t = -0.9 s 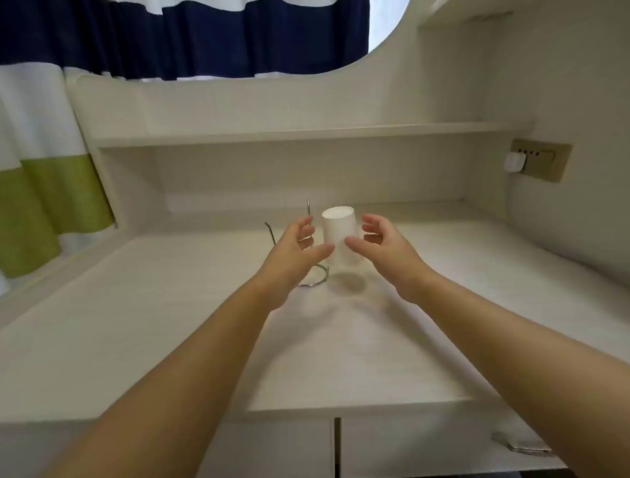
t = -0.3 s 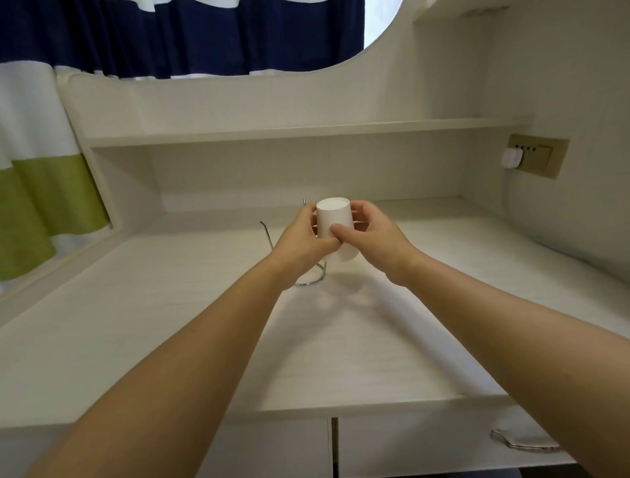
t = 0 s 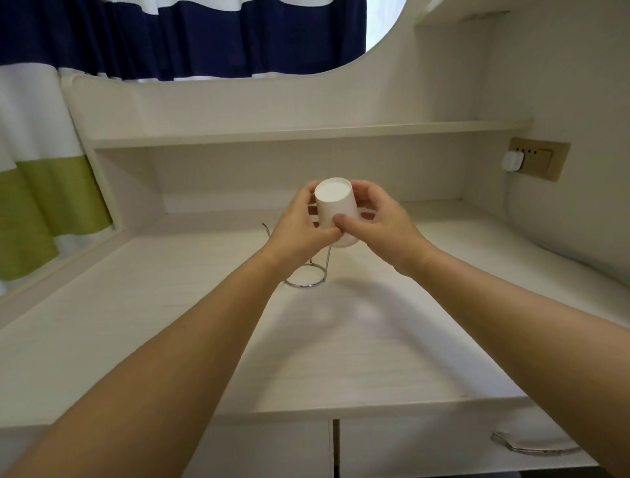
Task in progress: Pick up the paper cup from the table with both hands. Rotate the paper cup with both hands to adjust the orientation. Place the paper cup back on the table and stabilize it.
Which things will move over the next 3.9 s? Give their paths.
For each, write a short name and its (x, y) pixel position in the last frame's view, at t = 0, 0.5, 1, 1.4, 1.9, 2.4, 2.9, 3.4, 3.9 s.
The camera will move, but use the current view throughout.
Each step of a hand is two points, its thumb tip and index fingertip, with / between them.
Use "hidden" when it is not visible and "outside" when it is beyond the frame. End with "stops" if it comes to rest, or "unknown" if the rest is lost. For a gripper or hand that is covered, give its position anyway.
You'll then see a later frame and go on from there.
white paper cup: (337, 210) (339, 201) (340, 207) (341, 208) (335, 233) (335, 271) (333, 277) stops
left hand: (345, 225)/(331, 186) (336, 224)/(329, 178) (325, 227)/(335, 193) (315, 209)/(310, 199) (330, 242)/(316, 213) (333, 278)/(322, 245) (330, 283)/(321, 252) stops
right hand: (335, 218)/(340, 188) (373, 197)/(371, 194) (348, 196)/(334, 212) (350, 204)/(348, 200) (342, 240)/(344, 215) (341, 283)/(343, 252) (339, 288)/(340, 257) (337, 293)/(339, 259) (335, 295)/(339, 255)

